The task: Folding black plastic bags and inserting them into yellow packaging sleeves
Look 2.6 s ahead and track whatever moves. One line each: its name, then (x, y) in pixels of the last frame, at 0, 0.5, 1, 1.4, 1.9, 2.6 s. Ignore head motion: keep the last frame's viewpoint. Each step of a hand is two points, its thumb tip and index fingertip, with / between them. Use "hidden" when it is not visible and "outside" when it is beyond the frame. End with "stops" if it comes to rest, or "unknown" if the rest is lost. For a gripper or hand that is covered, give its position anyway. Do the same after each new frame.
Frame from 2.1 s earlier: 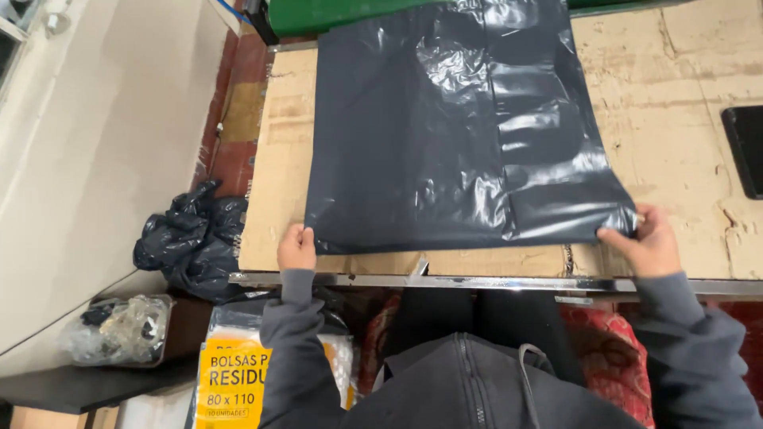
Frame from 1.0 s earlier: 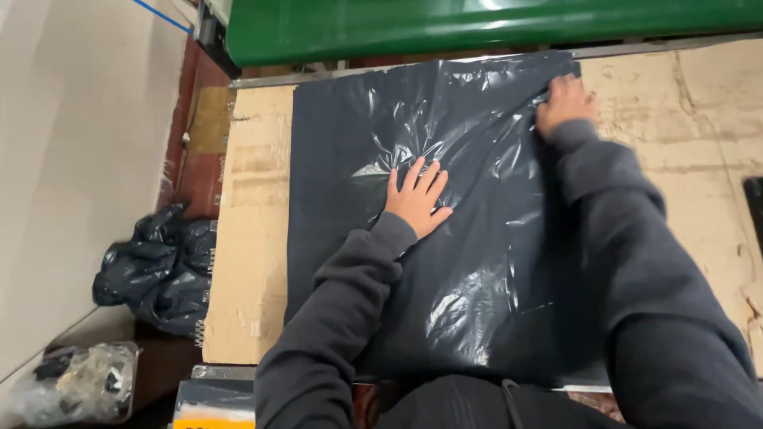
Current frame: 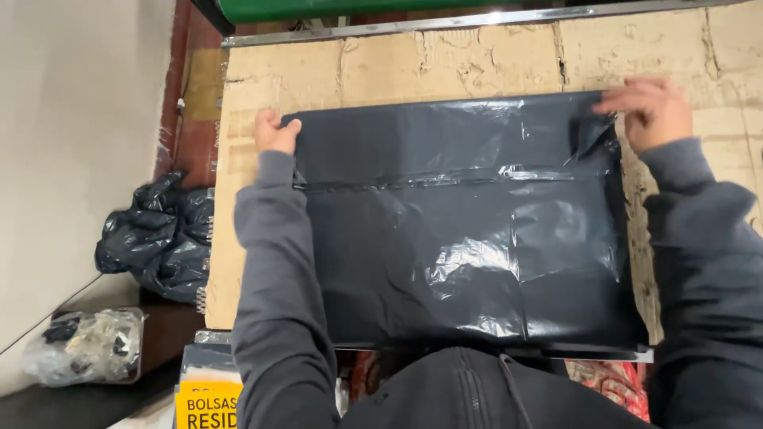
black plastic bag stack: (459, 220) (462, 181) (472, 244) (467, 233) (472, 238) (491, 240)
left hand: (298, 117)/(273, 107) (303, 86)/(298, 83) (328, 312)/(335, 310) (338, 300)/(343, 308) (463, 223)/(456, 190) (390, 331)/(382, 324)
right hand: (632, 106)/(596, 104) (606, 61)/(612, 54) (598, 292)/(600, 292) (601, 279)/(601, 270) (457, 204)/(471, 175) (429, 327)/(427, 292)

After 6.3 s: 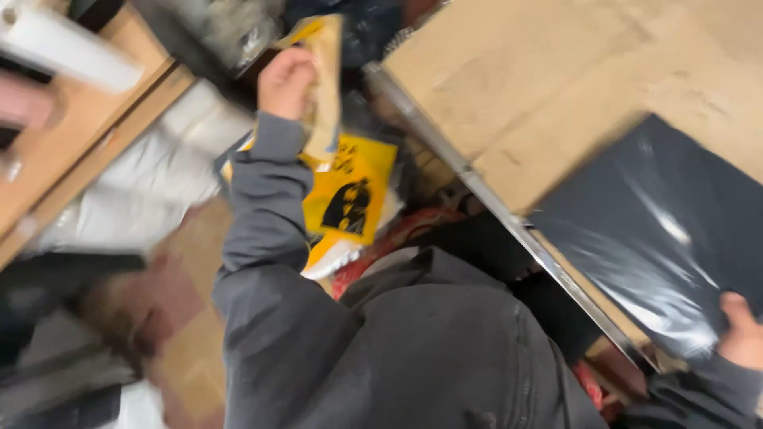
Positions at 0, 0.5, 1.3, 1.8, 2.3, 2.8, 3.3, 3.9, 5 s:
black plastic bag stack: (662, 232) (617, 319) (619, 214) (577, 203) (559, 276) hidden hidden hidden hidden
yellow printed packaging sleeve: (312, 93) (616, 92) (626, 47) (636, 61) (626, 203) (707, 194) (718, 319) outside hidden
left hand: (320, 72)/(322, 65) (622, 163)/(636, 155) (536, 134)/(539, 126) (523, 135)/(550, 112) (520, 223)/(543, 219) (601, 243)/(622, 257) (579, 249)/(607, 242) (624, 221)/(631, 219) outside
right hand: (731, 300)/(749, 292) (667, 386)/(666, 373) (612, 283)/(605, 289) (685, 171)/(680, 183) (654, 313)/(650, 304) (643, 269)/(591, 255) outside outside (738, 309)/(703, 321)

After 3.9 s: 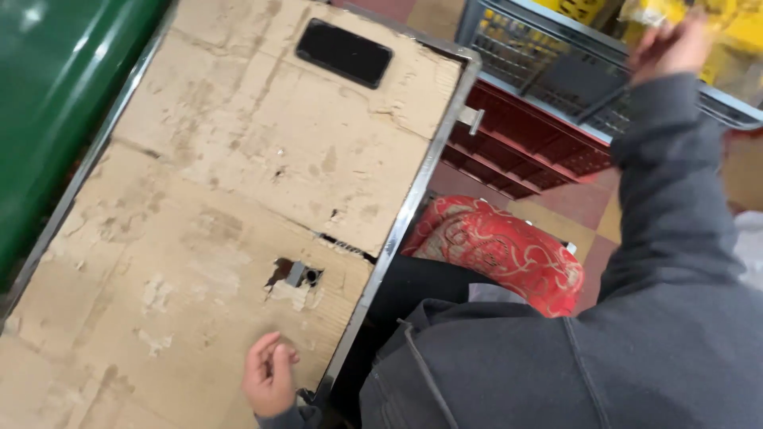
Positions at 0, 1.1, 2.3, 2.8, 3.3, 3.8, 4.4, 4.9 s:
black plastic bag stack: hidden outside (88, 360) (134, 333) (160, 341) (173, 338) (191, 331) (204, 305)
left hand: (279, 347)/(276, 335) outside/(42, 357) outside outside outside outside (202, 368)/(164, 367) (179, 320)/(140, 310)
right hand: (663, 33)/(652, 51) (309, 267)/(332, 274) (185, 173)/(188, 199) (289, 212)/(291, 217) (277, 188)/(295, 198) (346, 244)/(328, 216) (247, 286)/(212, 280) (151, 162)/(145, 116)

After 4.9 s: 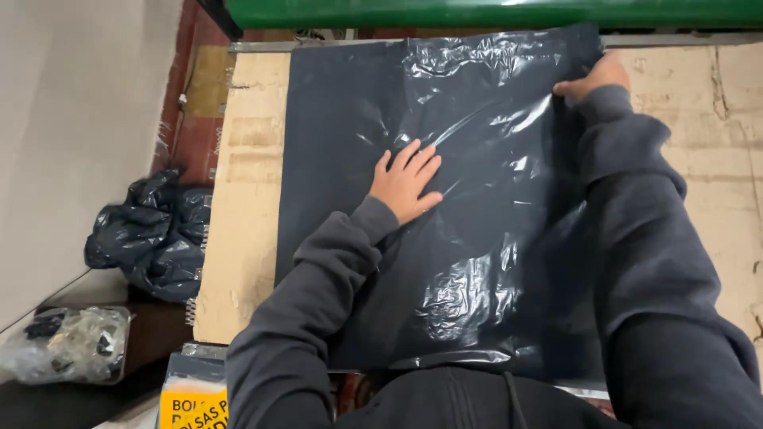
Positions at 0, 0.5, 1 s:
black plastic bag stack: (439, 197) (463, 241) (459, 244)
left hand: (440, 194)/(439, 158) (340, 156)/(324, 135) (281, 136)/(298, 124)
right hand: (556, 88)/(604, 63) (599, 135)/(599, 138) (634, 128)/(613, 117)

